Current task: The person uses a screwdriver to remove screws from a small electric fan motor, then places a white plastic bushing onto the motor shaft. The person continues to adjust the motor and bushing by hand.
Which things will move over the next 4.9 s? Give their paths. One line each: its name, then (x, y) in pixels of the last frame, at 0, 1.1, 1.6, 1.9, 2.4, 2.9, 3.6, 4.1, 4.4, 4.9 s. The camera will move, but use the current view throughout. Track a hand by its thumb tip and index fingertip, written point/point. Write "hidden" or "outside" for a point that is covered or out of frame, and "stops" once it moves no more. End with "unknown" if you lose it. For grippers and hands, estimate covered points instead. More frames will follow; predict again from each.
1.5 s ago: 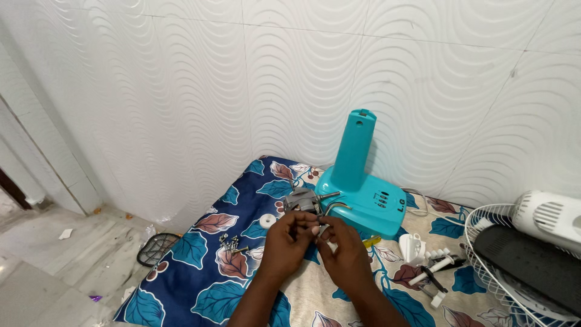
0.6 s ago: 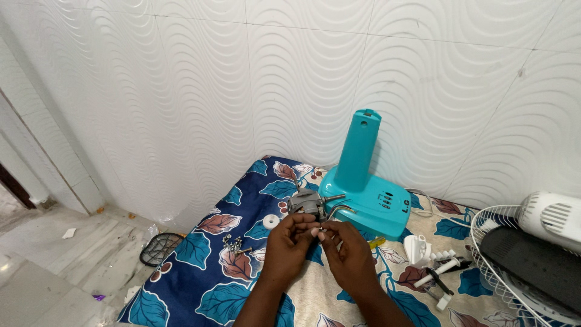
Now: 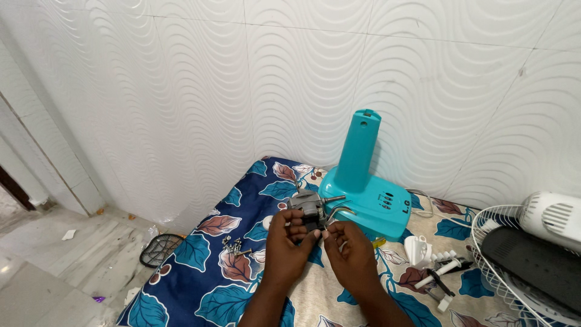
left hand: (319, 233)/(302, 212) (317, 229)/(305, 214) (320, 232)/(309, 220) (320, 233)/(310, 221) (319, 233)/(310, 218) (319, 234)/(309, 216) (319, 234)/(307, 216) (326, 237)/(307, 214) (327, 238)/(308, 225) (326, 243)/(316, 235)
right hand: (324, 236)/(330, 229) (324, 224)/(326, 222) (325, 228)/(325, 225) (324, 229)/(325, 224) (322, 224)/(321, 219) (323, 222)/(323, 216) (322, 221)/(323, 217) (322, 218)/(324, 219) (323, 218)/(325, 219) (324, 218)/(329, 217)

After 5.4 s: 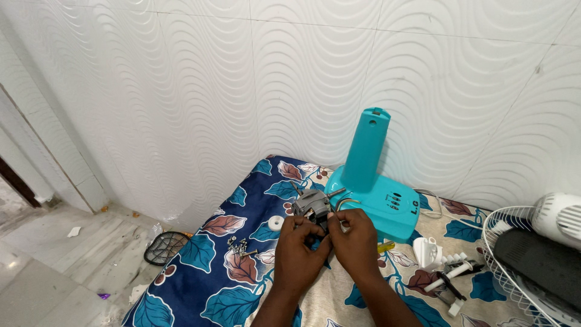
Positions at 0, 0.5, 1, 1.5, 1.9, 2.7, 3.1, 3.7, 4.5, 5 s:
yellow-handled screwdriver: (383, 248) (383, 248) (383, 248) (351, 260) (370, 247) (362, 243) (360, 243) (357, 244) (355, 239) (354, 238)
right hand: (330, 216)/(334, 218) (328, 218)/(334, 219) (329, 217)/(334, 219) (356, 249)/(352, 233) (368, 251)/(359, 236) (355, 247)/(357, 236) (351, 247)/(354, 237) (348, 248)/(357, 237) (351, 242)/(360, 238) (351, 241)/(360, 235)

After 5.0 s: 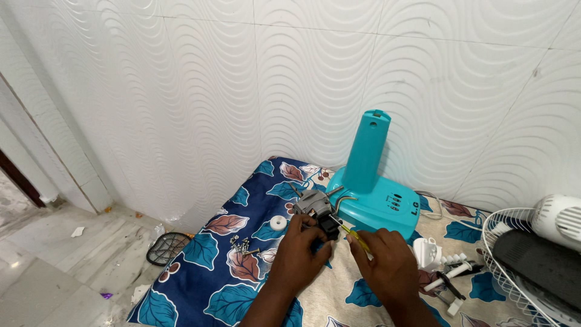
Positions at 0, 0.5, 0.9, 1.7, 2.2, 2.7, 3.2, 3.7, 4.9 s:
left hand: (331, 248)/(323, 239) (331, 245)/(323, 237) (332, 248)/(324, 238) (333, 247)/(324, 239) (331, 248)/(324, 240) (334, 249)/(319, 223) (327, 240)/(315, 220) (320, 232)/(314, 223) (320, 233)/(315, 225)

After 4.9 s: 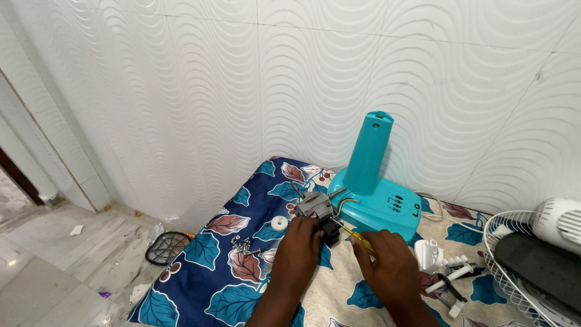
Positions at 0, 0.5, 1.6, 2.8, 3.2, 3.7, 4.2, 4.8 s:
yellow-handled screwdriver: (355, 236) (354, 242) (343, 257) stops
left hand: (321, 233)/(316, 225) (307, 224)/(305, 215) (232, 238)/(232, 233) (228, 243)/(234, 238) (238, 249)/(242, 237) (238, 237)/(243, 235) (237, 252)/(238, 245) (241, 254)/(242, 242)
right hand: (352, 241)/(362, 238) (349, 246)/(359, 243) (337, 261)/(343, 253) stops

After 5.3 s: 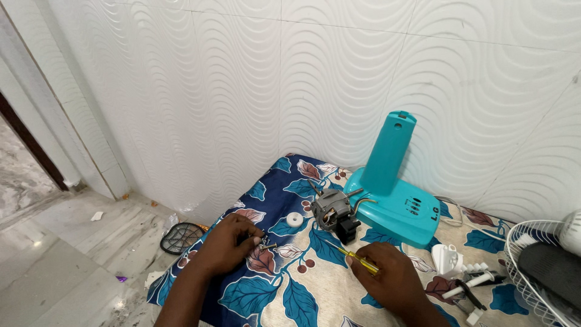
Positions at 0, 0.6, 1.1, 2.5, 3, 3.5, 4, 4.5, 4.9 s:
yellow-handled screwdriver: (357, 258) (357, 260) (356, 259) (352, 270) stops
left hand: (257, 242)/(257, 235) (260, 237)/(257, 235) (291, 212)/(289, 209) (341, 229)/(334, 215) (337, 224)/(334, 217) (339, 229)/(339, 222) (340, 230)/(340, 220) (346, 235)/(339, 218) (347, 235)/(338, 223)
right hand: (351, 263)/(358, 258) (351, 264)/(357, 259) (350, 262)/(357, 258) (344, 233)/(349, 225) (348, 228)/(349, 226) (346, 226)/(349, 225) (343, 222)/(351, 223) (349, 219)/(356, 229) (355, 266)/(364, 257)

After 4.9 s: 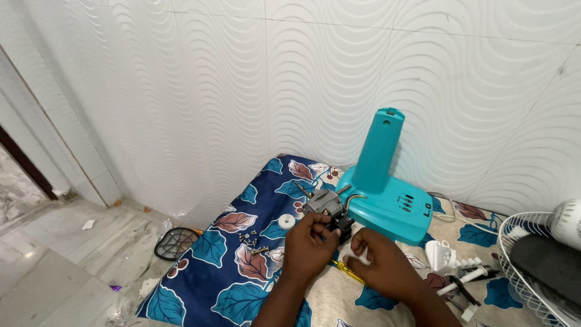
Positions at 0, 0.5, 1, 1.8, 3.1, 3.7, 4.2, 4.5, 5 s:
yellow-handled screwdriver: (344, 268) (366, 243) (366, 241) (362, 241) (361, 232) (361, 236) stops
left hand: (339, 233)/(329, 220) (327, 227)/(328, 215) (329, 230)/(330, 216) stops
right hand: (348, 264)/(357, 253) (365, 253)/(367, 242) (363, 248)/(370, 237) (362, 250)/(365, 240) (362, 242)/(371, 231) (357, 244)/(367, 236) (358, 242)/(368, 242) (356, 246)/(369, 237) (362, 245)/(370, 237)

